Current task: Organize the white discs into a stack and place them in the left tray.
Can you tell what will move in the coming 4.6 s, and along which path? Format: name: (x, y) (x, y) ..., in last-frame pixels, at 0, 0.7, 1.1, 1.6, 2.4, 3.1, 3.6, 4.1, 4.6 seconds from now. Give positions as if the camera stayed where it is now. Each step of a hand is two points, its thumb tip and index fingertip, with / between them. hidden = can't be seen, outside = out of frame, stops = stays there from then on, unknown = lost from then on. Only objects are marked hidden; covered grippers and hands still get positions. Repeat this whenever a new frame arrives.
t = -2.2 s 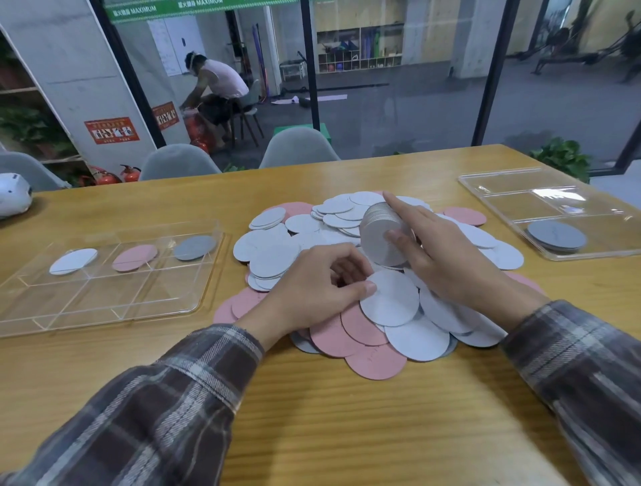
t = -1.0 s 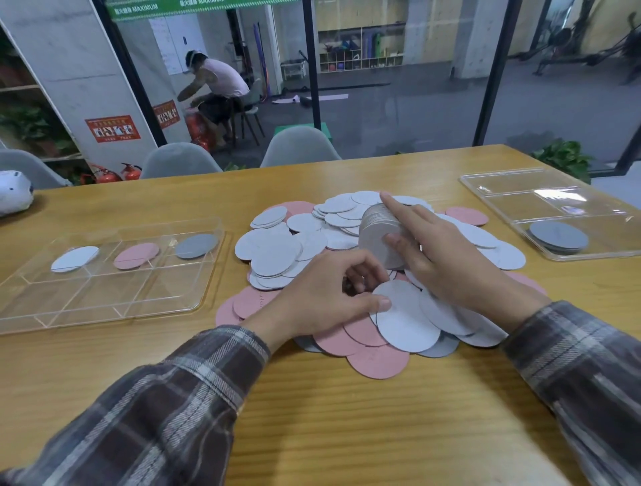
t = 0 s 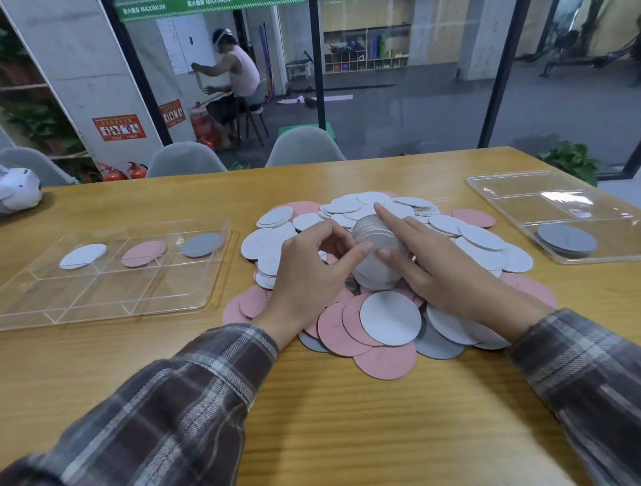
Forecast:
stack of white discs: (378, 253) (386, 234) (377, 250) (373, 246) (373, 242) (373, 248) (223, 225) (97, 218) (63, 237)
white disc: (391, 318) (378, 277) (378, 259) hidden hidden hidden hidden hidden hidden
left hand: (366, 245)/(352, 253) (368, 262)/(360, 255) (365, 249)/(349, 245) (365, 253)/(346, 209) (366, 247)/(343, 201) (359, 252)/(350, 231) (214, 222)/(213, 215) (89, 211)/(91, 210) (53, 227)/(55, 237)
right hand: (380, 248)/(377, 200) (395, 235)/(389, 193) (380, 251)/(379, 201) (379, 256)/(380, 209) (377, 255)/(391, 199) (386, 256)/(385, 227) (239, 224)/(245, 208) (114, 213)/(127, 207) (82, 230)/(97, 238)

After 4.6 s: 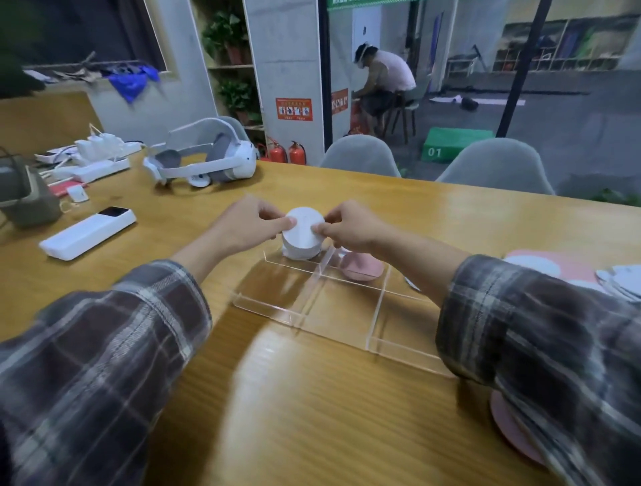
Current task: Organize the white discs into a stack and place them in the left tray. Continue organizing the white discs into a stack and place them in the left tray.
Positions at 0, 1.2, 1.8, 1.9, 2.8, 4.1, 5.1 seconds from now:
stack of white discs: (302, 231) (295, 246) stops
white disc: hidden hidden hidden hidden (614, 384) outside hidden
left hand: (295, 217)/(290, 226) (283, 225)/(284, 230) (501, 274)/(492, 259) (559, 304)/(545, 282) (631, 403)/(614, 347) (612, 370)/outside outside/(624, 347)
right hand: (315, 226)/(321, 235) (311, 229)/(317, 240) (524, 277)/(514, 261) (591, 302)/(577, 282) outside outside outside

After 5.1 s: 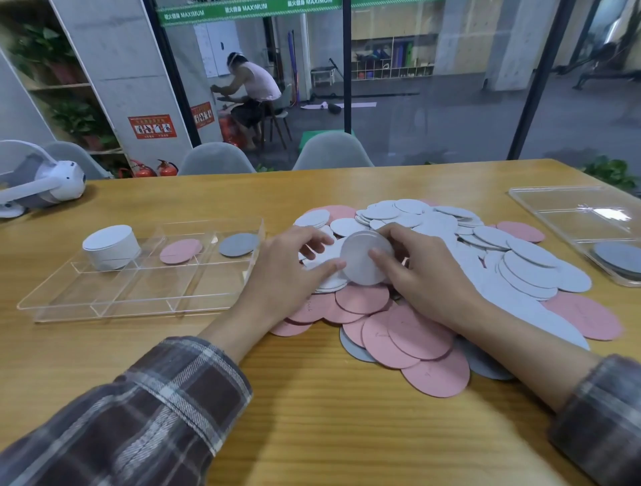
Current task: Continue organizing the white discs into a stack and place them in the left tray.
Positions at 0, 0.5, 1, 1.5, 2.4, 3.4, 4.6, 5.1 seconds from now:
stack of white discs: (367, 258) (379, 251) (361, 266) (380, 249) (386, 249) (378, 256) (364, 268) (364, 267)
white disc: hidden (333, 275) (354, 269) hidden hidden hidden hidden hidden
white disc: hidden hidden hidden hidden hidden (331, 280) (356, 274) hidden
left hand: (343, 260)/(331, 246) (329, 267)/(330, 244) (351, 257)/(340, 230) (346, 277)/(339, 259) (355, 289)/(347, 275) (342, 282)/(316, 270) (345, 260)/(338, 244) (344, 262)/(343, 249)
right hand: (375, 247)/(374, 253) (390, 242)/(379, 237) (359, 260)/(348, 246) (387, 243)/(379, 232) (394, 244)/(386, 233) (385, 246)/(374, 226) (374, 253)/(356, 240) (372, 258)/(359, 234)

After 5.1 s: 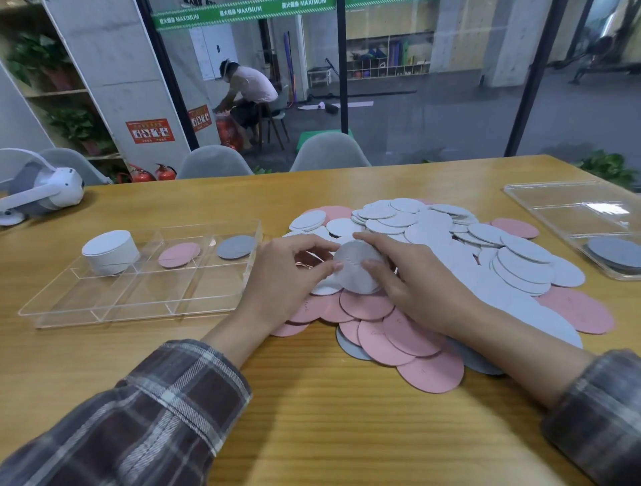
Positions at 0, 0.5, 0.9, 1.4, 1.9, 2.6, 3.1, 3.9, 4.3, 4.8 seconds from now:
stack of white discs: (360, 267) (373, 257) (379, 250) (366, 266) (380, 249) (386, 245) (378, 248) (379, 247) (378, 248) (385, 246)
white disc: hidden (325, 279) (328, 270) (353, 272) hidden hidden hidden hidden hidden hidden
white disc: hidden hidden hidden hidden (331, 254) (338, 270) (360, 254) hidden hidden hidden
left hand: (340, 262)/(338, 249) (340, 286)/(315, 263) (323, 258)/(324, 239) (340, 263)/(344, 242) (335, 266)/(330, 242) (337, 272)/(336, 247) (338, 258)/(338, 254) (336, 259)/(311, 225) (328, 269)/(320, 246) (320, 271)/(325, 247)
right hand: (367, 258)/(354, 234) (382, 249)/(369, 222) (390, 242)/(377, 216) (375, 252)/(352, 232) (389, 244)/(376, 216) (395, 241)/(386, 213) (393, 237)/(370, 225) (388, 240)/(376, 221) (389, 242)/(377, 224) (395, 240)/(383, 223)

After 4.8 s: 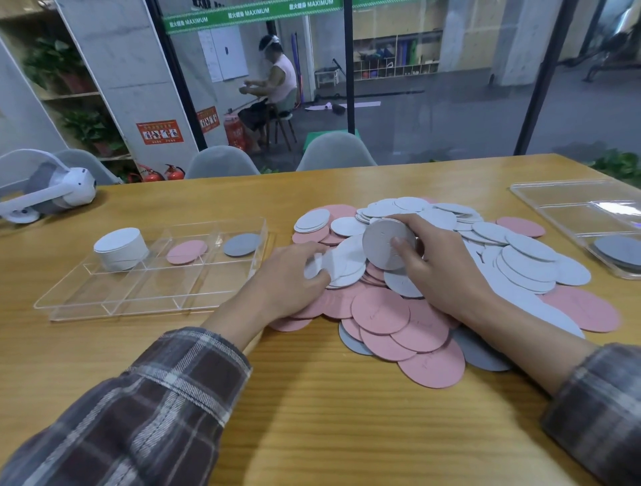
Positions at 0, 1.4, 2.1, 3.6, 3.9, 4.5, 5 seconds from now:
stack of white discs: (388, 243) (392, 245) (378, 251) (375, 254) (389, 242) stops
white disc: hidden (341, 270) (369, 255) hidden hidden hidden hidden
white disc: hidden hidden hidden hidden (336, 272) (358, 266) hidden
left hand: (324, 268)/(329, 245) (349, 271)/(339, 251) (348, 253)/(343, 245) (352, 258)/(341, 260) (344, 263)/(332, 251) (346, 255)/(344, 246) (357, 252)/(350, 242)
right hand: (398, 237)/(386, 221) (402, 246)/(392, 215) (387, 238)/(369, 222) (383, 239)/(368, 223) (398, 238)/(391, 208) (396, 239)/(384, 215) (393, 242)/(388, 212)

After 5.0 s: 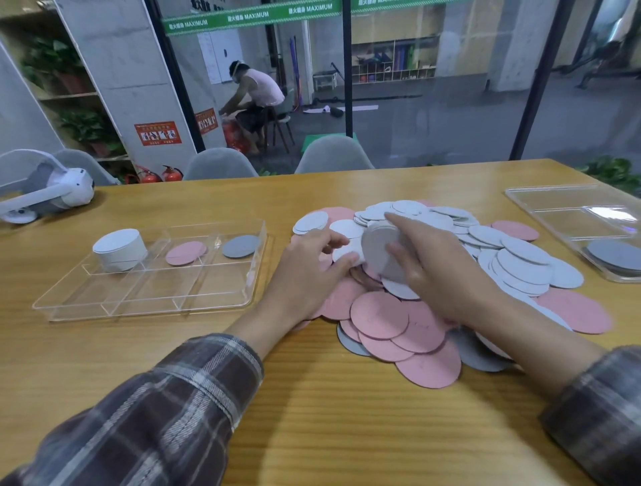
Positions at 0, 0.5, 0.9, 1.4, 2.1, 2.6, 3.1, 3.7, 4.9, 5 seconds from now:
white disc: hidden hidden hidden hidden (319, 222) (327, 244) (339, 256) (353, 256) hidden hidden
left hand: (355, 254)/(349, 244) (353, 264)/(350, 262) (348, 253)/(348, 246) (350, 246)/(339, 247) (325, 230)/(317, 219) (341, 245)/(331, 236) (343, 263)/(336, 264) (337, 243)/(338, 229) (334, 258)/(327, 239) (332, 259)/(324, 232)
right hand: (391, 245)/(386, 215) (404, 245)/(399, 211) (406, 237)/(399, 212) (395, 241)/(393, 213) (404, 236)/(402, 212) (405, 237)/(402, 214) (406, 239)/(404, 208) (403, 237)/(396, 211) (396, 246)/(388, 210) (399, 245)/(393, 209)

